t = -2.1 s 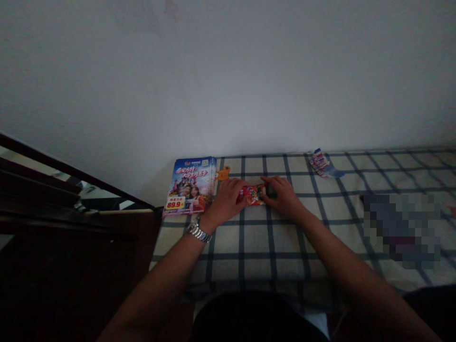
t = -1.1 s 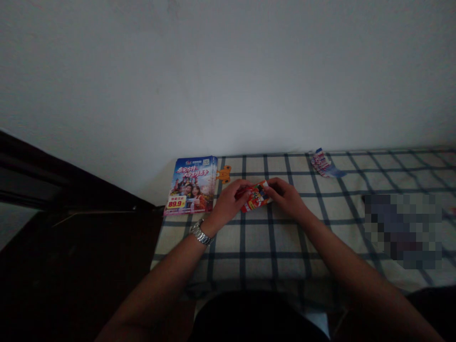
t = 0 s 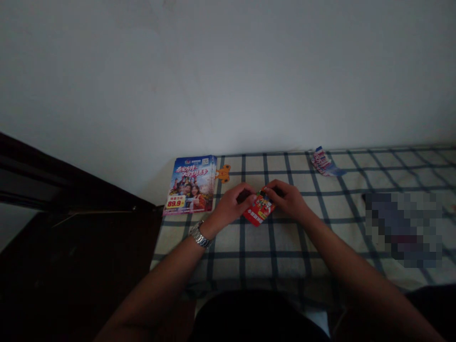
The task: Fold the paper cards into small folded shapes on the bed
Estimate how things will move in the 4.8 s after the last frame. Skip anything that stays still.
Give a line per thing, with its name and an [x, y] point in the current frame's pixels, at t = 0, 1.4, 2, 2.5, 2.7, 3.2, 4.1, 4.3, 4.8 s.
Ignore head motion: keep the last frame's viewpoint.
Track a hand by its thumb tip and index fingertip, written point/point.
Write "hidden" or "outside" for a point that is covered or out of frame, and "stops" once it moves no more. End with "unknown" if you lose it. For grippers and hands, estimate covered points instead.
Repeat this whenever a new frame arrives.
left hand: [256, 197]/[254, 195] [254, 194]/[249, 196] [253, 191]/[249, 194] stops

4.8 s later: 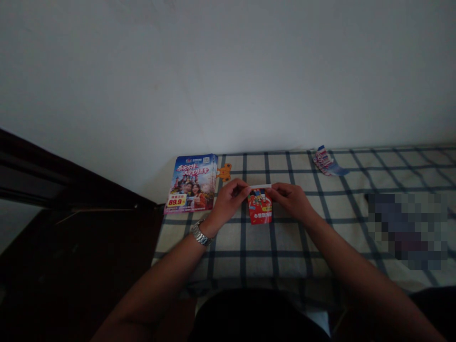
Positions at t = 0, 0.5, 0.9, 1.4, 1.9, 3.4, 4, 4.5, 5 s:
left hand: [251, 189]/[249, 191] [253, 192]/[253, 189] [253, 192]/[251, 190] [249, 188]/[247, 189] [252, 195]/[251, 194] [254, 190]/[252, 197] [250, 187]/[250, 193] [251, 188]/[250, 193] [258, 196]/[256, 197]
right hand: [266, 190]/[267, 197] [266, 191]/[267, 199] [264, 191]/[263, 196] [264, 194]/[259, 199] [263, 200]/[262, 206] [260, 200]/[259, 208] [263, 198]/[264, 207] [267, 196]/[266, 203] [262, 198]/[261, 200]

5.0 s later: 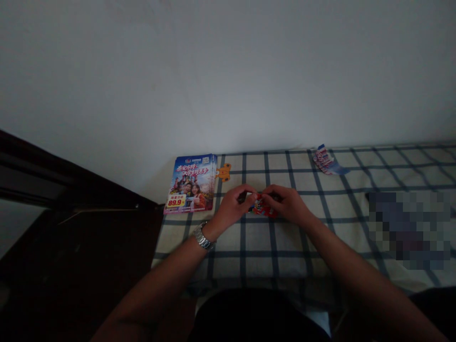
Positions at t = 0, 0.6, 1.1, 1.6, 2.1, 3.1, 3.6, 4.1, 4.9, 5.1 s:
red and white printed paper card: [261, 205] [260, 204] [261, 203] [258, 199] [258, 198] [260, 196] stops
left hand: [257, 196]/[256, 197] [258, 195]/[257, 198] [256, 192]/[258, 194] [250, 187]/[253, 189] [249, 185]/[251, 187] [253, 195]/[258, 190] [257, 208]/[264, 198] [258, 210]/[264, 195] [265, 206]/[264, 191] [265, 204]/[263, 191]
right hand: [262, 198]/[261, 200] [264, 198]/[264, 201] [264, 195]/[263, 198] [268, 191]/[265, 195] [269, 189]/[265, 194] [271, 188]/[268, 186] [269, 189]/[266, 187] [269, 192]/[261, 192] [267, 193]/[264, 192] [267, 192]/[265, 192]

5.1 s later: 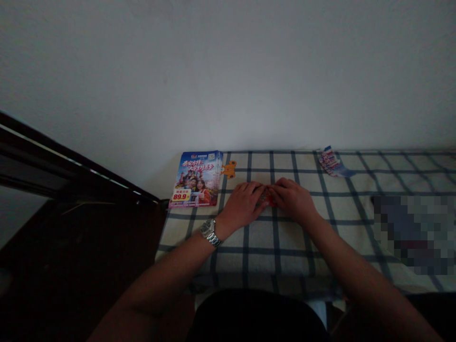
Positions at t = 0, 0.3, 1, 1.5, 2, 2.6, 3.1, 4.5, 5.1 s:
red and white printed paper card: [266, 197] [266, 196] [267, 196] [267, 195] [265, 193] [260, 186] [260, 185] [254, 183] [254, 184]
left hand: [268, 203]/[267, 189] [267, 202]/[268, 190] [266, 202]/[268, 190] [265, 203]/[267, 189] [260, 208]/[267, 195] [262, 205]/[265, 187] [262, 201]/[266, 193] [252, 196]/[258, 189] [257, 200]/[259, 192]
right hand: [271, 191]/[269, 191] [272, 190]/[271, 192] [277, 188]/[279, 194] [276, 188]/[277, 194] [276, 188]/[273, 187] [274, 192]/[269, 186] [272, 194]/[266, 187] [270, 198]/[269, 193] [275, 197]/[269, 193]

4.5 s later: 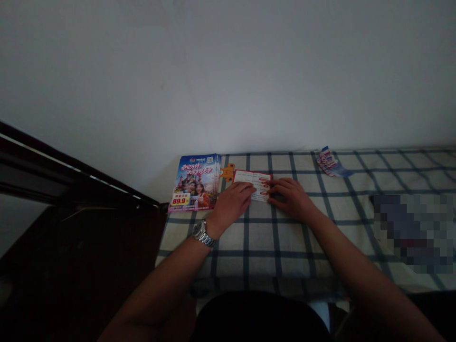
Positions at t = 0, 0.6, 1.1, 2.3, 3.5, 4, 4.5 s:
red and white printed paper card: [253, 185] [253, 186] [259, 186] [261, 189] stops
left hand: [251, 198]/[257, 191] [257, 202]/[258, 194] [260, 209]/[263, 201] [263, 214]/[264, 208] [264, 213]/[268, 204] stops
right hand: [269, 200]/[268, 195] [274, 199]/[268, 195] [278, 195]/[274, 193] [270, 187]/[273, 187] [270, 186]/[273, 186] [270, 186]/[273, 185] [270, 201]/[265, 192]

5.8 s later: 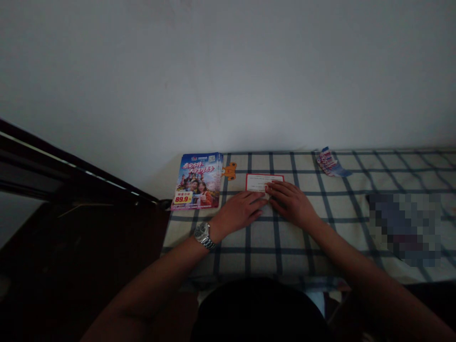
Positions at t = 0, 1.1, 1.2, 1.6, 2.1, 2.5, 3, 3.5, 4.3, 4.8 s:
left hand: [262, 212]/[268, 203] [262, 212]/[268, 203] [262, 211]/[268, 203] [265, 212]/[270, 203] [266, 218]/[271, 203] [268, 224]/[272, 204] stops
right hand: [272, 202]/[264, 191] [272, 202]/[265, 191] [272, 202]/[265, 191] [273, 202]/[267, 191] [275, 199]/[267, 191] [273, 198]/[266, 191] [273, 198]/[267, 194] [274, 200]/[272, 199] [274, 195]/[273, 197] [281, 181]/[283, 184]

